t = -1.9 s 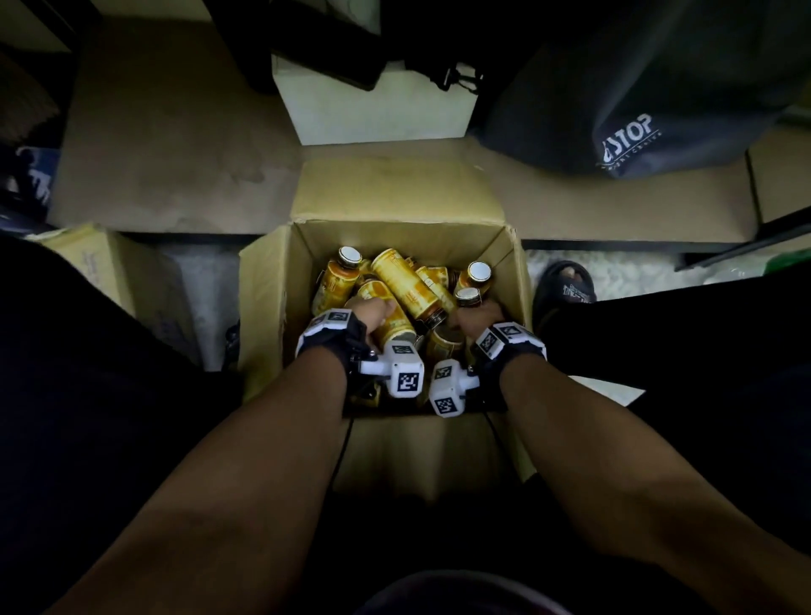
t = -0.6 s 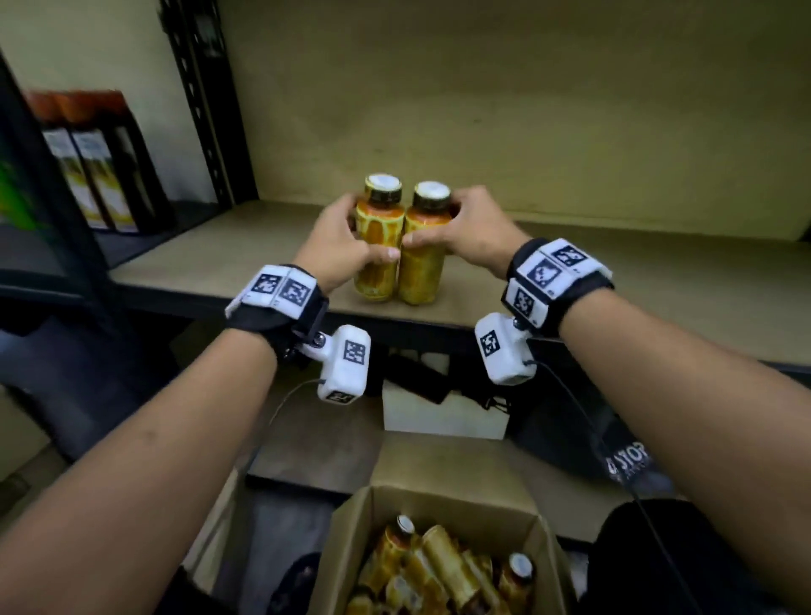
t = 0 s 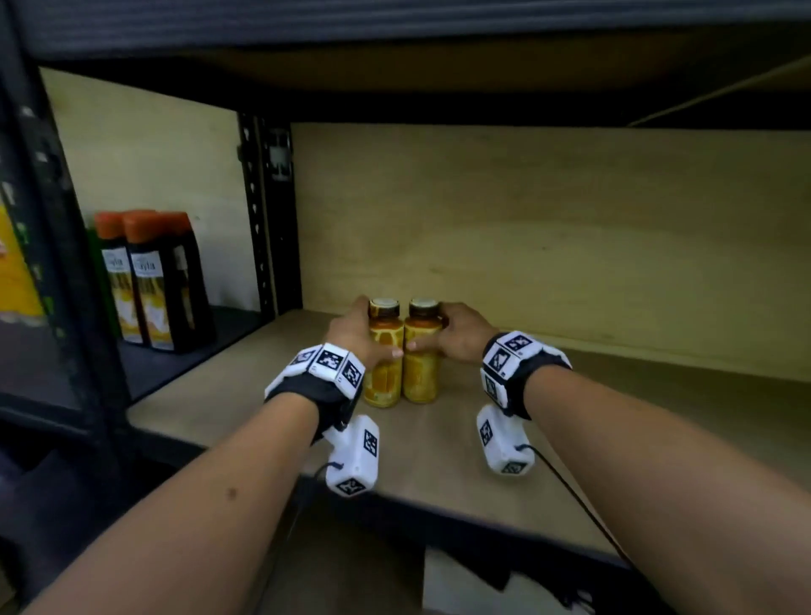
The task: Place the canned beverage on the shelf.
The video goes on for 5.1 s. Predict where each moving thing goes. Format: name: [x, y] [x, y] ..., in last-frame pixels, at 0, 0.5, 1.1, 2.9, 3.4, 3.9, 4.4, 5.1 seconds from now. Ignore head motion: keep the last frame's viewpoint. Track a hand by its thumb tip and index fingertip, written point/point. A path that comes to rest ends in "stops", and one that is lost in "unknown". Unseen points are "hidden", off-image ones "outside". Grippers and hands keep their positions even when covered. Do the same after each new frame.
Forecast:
yellow drink bottle with white cap: [384, 355] [315, 288] [299, 279] hidden hidden hidden hidden hidden
yellow drink bottle with white cap: [422, 354] [345, 302] [327, 287] hidden hidden hidden hidden hidden
left hand: [403, 351]/[374, 313] [319, 283]/[305, 266] [291, 271]/[285, 266] unknown
right hand: [401, 346]/[411, 322] [335, 296]/[338, 279] [314, 280]/[324, 267] outside outside outside outside outside

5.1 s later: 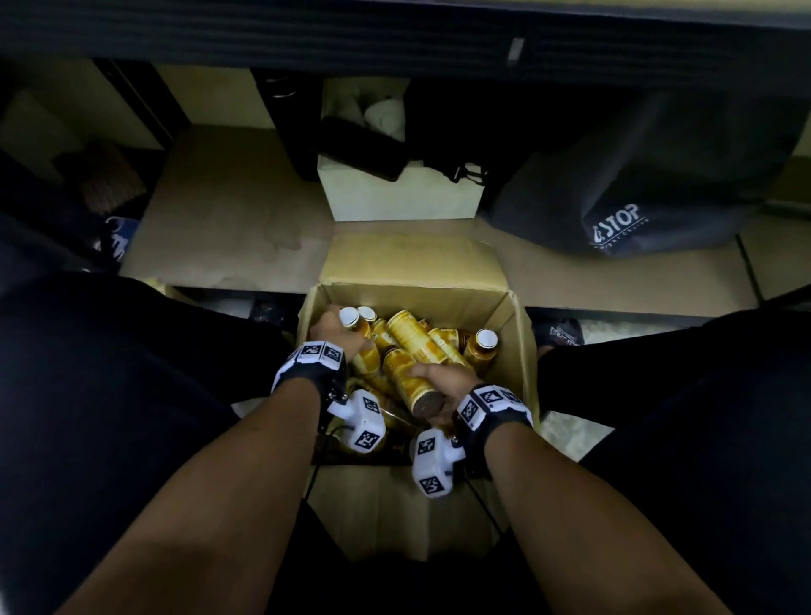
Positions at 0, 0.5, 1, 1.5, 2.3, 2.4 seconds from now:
yellow drink bottle with white cap: [360, 342] [375, 331] [362, 296] outside outside outside
yellow drink bottle with white cap: [413, 383] [401, 381] [400, 292] outside outside outside
left hand: [377, 340]/[350, 320] [388, 338]/[367, 320] [370, 265]/[365, 255] outside outside outside
right hand: [397, 370]/[422, 379] [398, 369]/[406, 377] [384, 310]/[385, 277] [328, 23]/outside outside outside

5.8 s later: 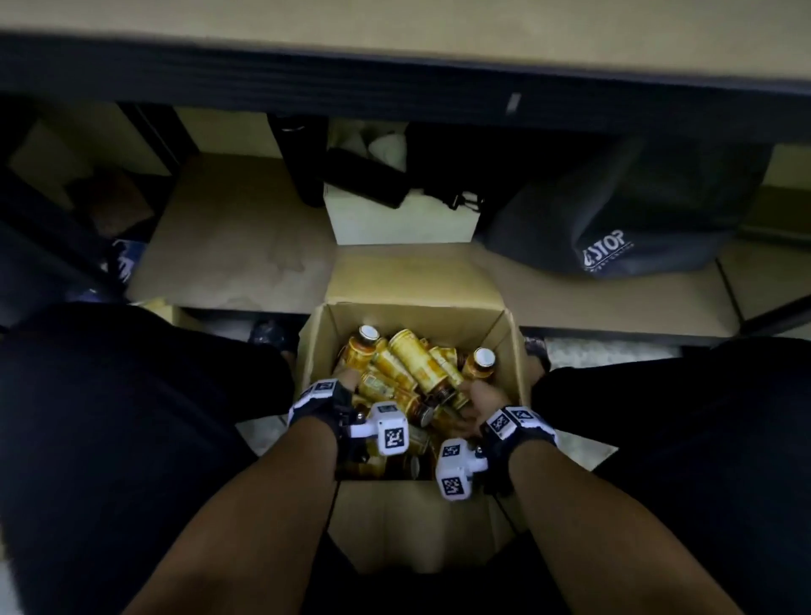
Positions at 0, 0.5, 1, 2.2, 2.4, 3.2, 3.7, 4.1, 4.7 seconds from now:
yellow drink bottle with white cap: hidden hidden [380, 400] [420, 258] [415, 181] outside outside outside outside
yellow drink bottle with white cap: hidden hidden [445, 377] [475, 278] [494, 211] outside outside outside outside
right hand: [453, 384]/[456, 391] [397, 370]/[426, 393] [427, 372]/[458, 371] [453, 256]/[471, 230] [471, 186]/[486, 145] outside outside outside outside

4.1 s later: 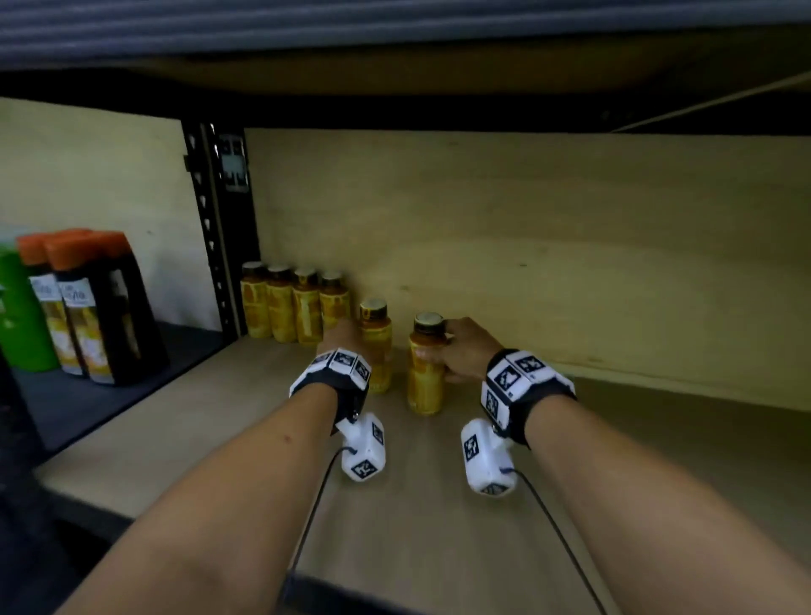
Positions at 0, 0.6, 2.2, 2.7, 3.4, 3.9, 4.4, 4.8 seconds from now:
yellow drink bottle with white cap: [374, 346] [364, 317] hidden hidden hidden hidden hidden [358, 298]
yellow drink bottle with white cap: [427, 365] [400, 330] hidden hidden hidden hidden hidden [388, 305]
left hand: [380, 354]/[353, 334] [355, 329]/[346, 318] outside outside outside outside outside outside
right hand: [411, 350]/[420, 338] [383, 308]/[393, 302] outside outside outside outside outside outside

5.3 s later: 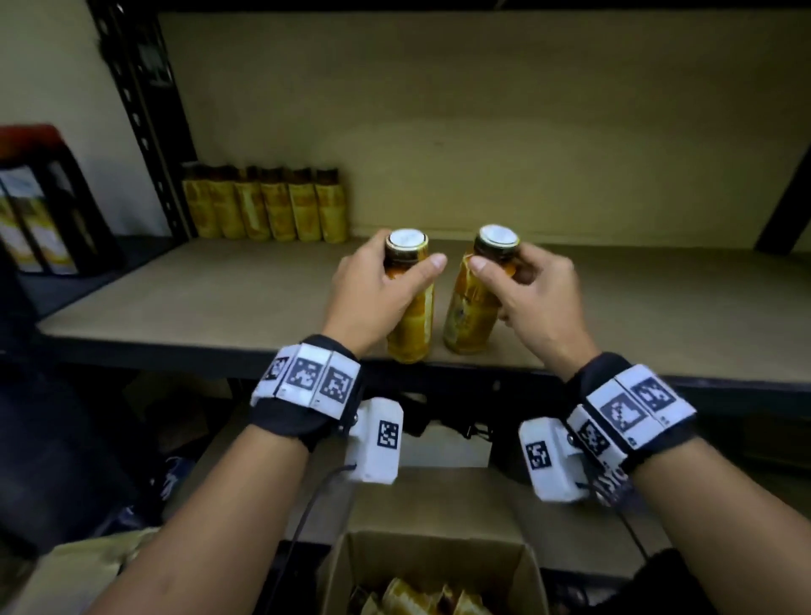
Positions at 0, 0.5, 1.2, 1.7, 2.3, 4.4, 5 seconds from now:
yellow drink bottle with white cap: [408, 297] [397, 255] [358, 213] [365, 205] [360, 201] hidden hidden
yellow drink bottle with white cap: [479, 292] [446, 255] [403, 210] [391, 202] [389, 194] stops
left hand: [442, 249]/[417, 252] [431, 254]/[421, 233] [381, 191]/[363, 185] [371, 180]/[361, 179] [374, 184]/[358, 157] unknown
right hand: [479, 253]/[482, 256] [439, 224]/[438, 222] [399, 187]/[398, 184] [386, 181]/[388, 182] [396, 203]/[406, 169] unknown

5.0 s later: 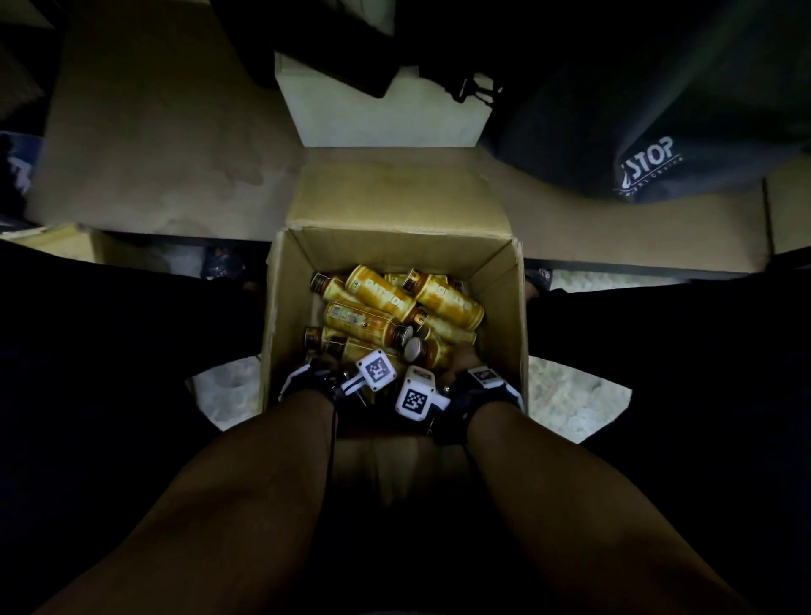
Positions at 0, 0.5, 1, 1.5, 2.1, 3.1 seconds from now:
yellow drink bottle with white cap: hidden [355, 339] [390, 255] hidden hidden hidden
yellow drink bottle with white cap: [430, 364] [425, 375] [447, 287] hidden hidden hidden

